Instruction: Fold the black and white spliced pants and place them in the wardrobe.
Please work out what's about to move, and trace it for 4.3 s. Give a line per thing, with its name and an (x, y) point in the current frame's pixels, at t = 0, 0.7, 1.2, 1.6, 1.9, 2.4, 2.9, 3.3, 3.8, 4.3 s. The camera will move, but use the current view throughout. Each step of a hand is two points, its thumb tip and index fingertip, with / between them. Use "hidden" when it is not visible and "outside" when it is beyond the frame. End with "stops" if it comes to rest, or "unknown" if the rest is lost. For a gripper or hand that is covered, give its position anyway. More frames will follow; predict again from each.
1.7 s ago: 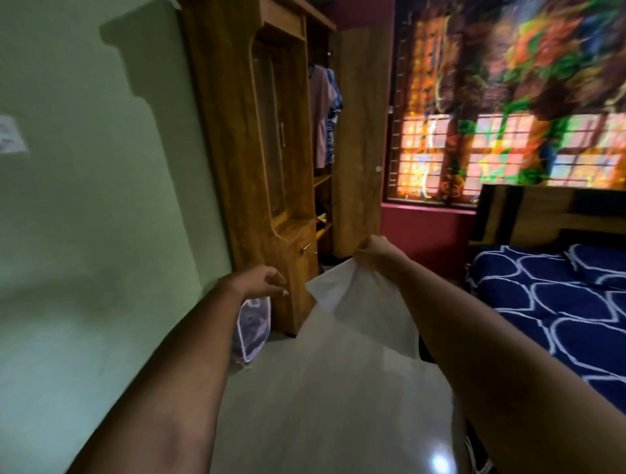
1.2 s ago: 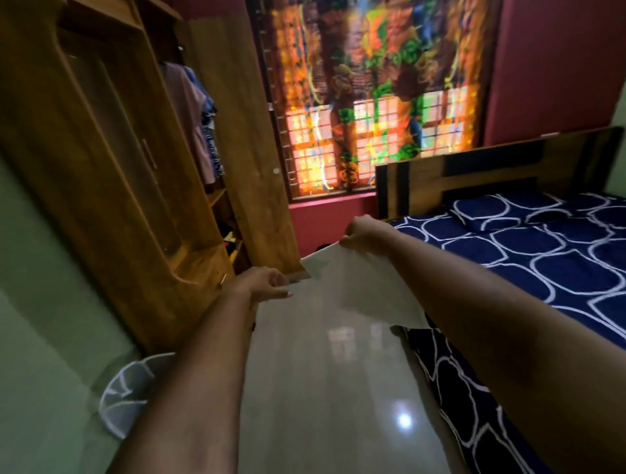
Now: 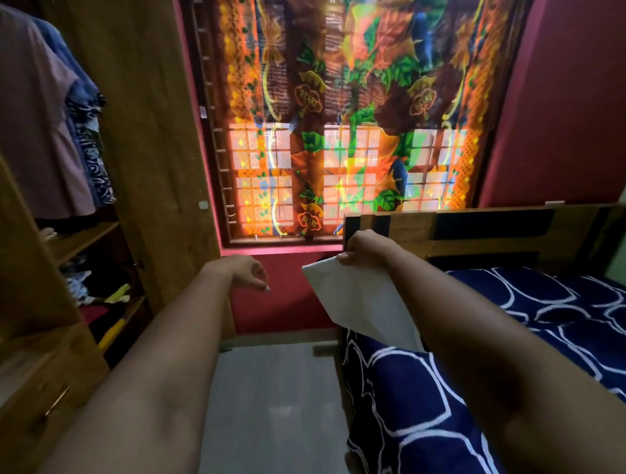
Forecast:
black and white spliced pants: (364, 301) (318, 225) (286, 199) (241, 206) (196, 210) (130, 209) (67, 195) (24, 194) (3, 203) outside
left hand: (268, 286)/(266, 280) (268, 225)/(266, 223) (245, 209)/(242, 206) (202, 216)/(198, 215) (165, 211)/(154, 207) (101, 217)/(87, 203) (21, 185)/(22, 188) outside outside outside
right hand: (335, 254)/(347, 256) (303, 204)/(311, 205) (267, 184)/(274, 186) (221, 195)/(225, 196) (176, 202)/(183, 201) (109, 202)/(111, 199) (65, 188)/(49, 186) (27, 185)/(11, 179) (2, 181)/(2, 183) outside

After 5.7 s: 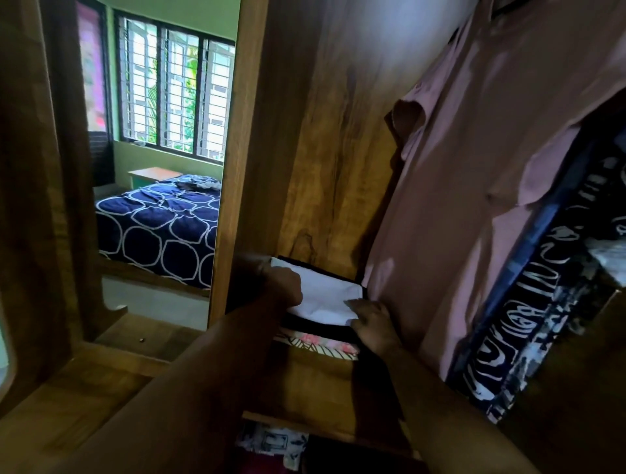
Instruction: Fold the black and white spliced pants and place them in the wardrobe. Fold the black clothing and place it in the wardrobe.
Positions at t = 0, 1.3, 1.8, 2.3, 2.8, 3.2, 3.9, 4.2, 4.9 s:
left hand: (287, 249)/(282, 262) (305, 292)/(297, 285) (308, 285)/(306, 295) (303, 355)/(300, 323) (271, 408)/(281, 367) outside/(184, 440) unknown
right hand: (351, 319)/(345, 300) (342, 309)/(351, 300) (342, 304)/(346, 299) (334, 362)/(337, 331) (336, 414)/(338, 392) outside/(249, 458) unknown

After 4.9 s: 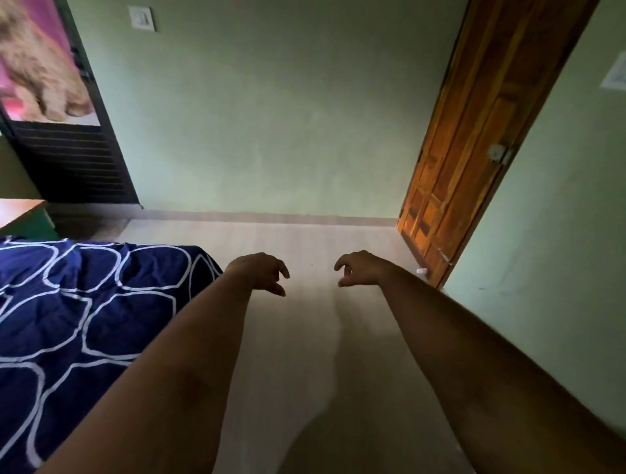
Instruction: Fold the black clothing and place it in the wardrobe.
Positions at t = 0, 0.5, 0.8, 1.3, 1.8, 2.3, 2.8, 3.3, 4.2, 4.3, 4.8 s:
left hand: (286, 291)/(288, 274) (272, 228)/(272, 222) (261, 192)/(260, 188) (258, 159)/(256, 156) (241, 143)/(238, 142) (191, 137)/(187, 135) (135, 138)/(130, 137) (82, 138)/(75, 139) outside outside outside
right hand: (338, 283)/(335, 268) (312, 225)/(310, 219) (295, 190)/(294, 186) (287, 156)/(285, 155) (262, 139)/(260, 139) (213, 130)/(210, 130) (153, 130)/(149, 131) (87, 128)/(81, 130) outside outside outside

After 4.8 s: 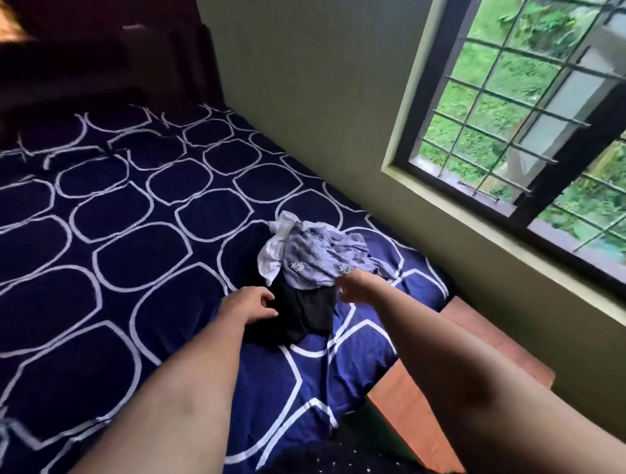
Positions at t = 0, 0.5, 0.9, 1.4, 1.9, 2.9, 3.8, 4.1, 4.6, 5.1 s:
black shirt: (293, 308) (293, 308) (293, 308) (276, 302) (291, 285) (210, 319) outside outside (95, 445) outside
left hand: (278, 312)/(275, 296) (260, 323)/(257, 311) (263, 328)/(243, 316) (245, 311)/(238, 318) (202, 199)/(207, 215) outside outside outside outside outside
right hand: (344, 296)/(338, 293) (324, 295)/(320, 297) (320, 334)/(320, 313) (328, 301)/(323, 299) (347, 210)/(343, 209) (381, 173)/(374, 109) (448, 315)/(423, 306) (393, 270)/(362, 242) (208, 189)/(203, 175) (118, 104)/(100, 64)

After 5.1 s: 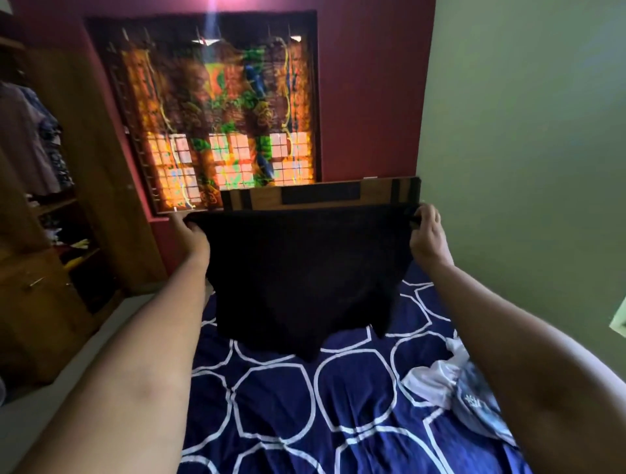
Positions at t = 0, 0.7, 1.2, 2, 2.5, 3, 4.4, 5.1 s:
black shirt: (301, 276) outside outside (323, 464) (327, 443) (330, 449) (335, 459) (340, 459)
left hand: (191, 226)/(187, 214) outside outside (224, 430)/(238, 423) (282, 444)/(276, 415) outside outside (258, 453)/(250, 459)
right hand: (422, 233)/(418, 214) outside outside (427, 412)/(422, 416) (364, 437)/(378, 404) outside outside outside

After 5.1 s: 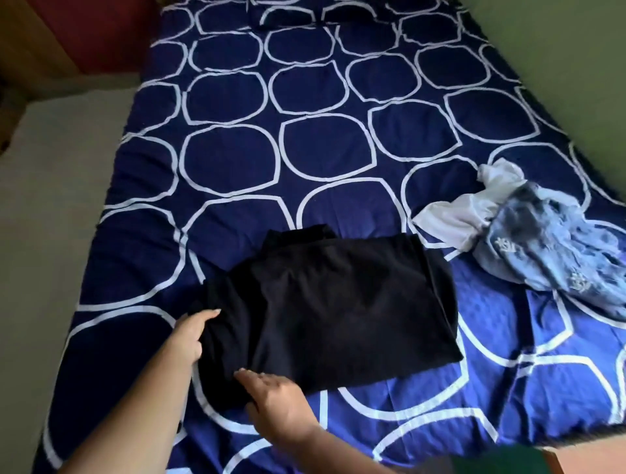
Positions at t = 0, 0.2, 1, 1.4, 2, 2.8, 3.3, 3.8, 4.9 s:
black shirt: (333, 313) (344, 310) (385, 290) (384, 298) (376, 311) (377, 331) (377, 331) (381, 329) (376, 334)
left hand: (223, 306)/(216, 308) (266, 272)/(249, 256) (392, 343)/(361, 319) (366, 381)/(346, 333) (324, 370)/(311, 366) (360, 307)/(353, 277) (385, 320)/(410, 302) (369, 335)/(382, 322) (401, 310)/(412, 303)
right hand: (253, 404)/(238, 375) (315, 359)/(303, 331) (443, 350)/(442, 338) (427, 319)/(447, 303) (423, 356)/(435, 355) (411, 311)/(411, 303) (427, 335)/(439, 325) (401, 333)/(392, 317) (424, 349)/(425, 349)

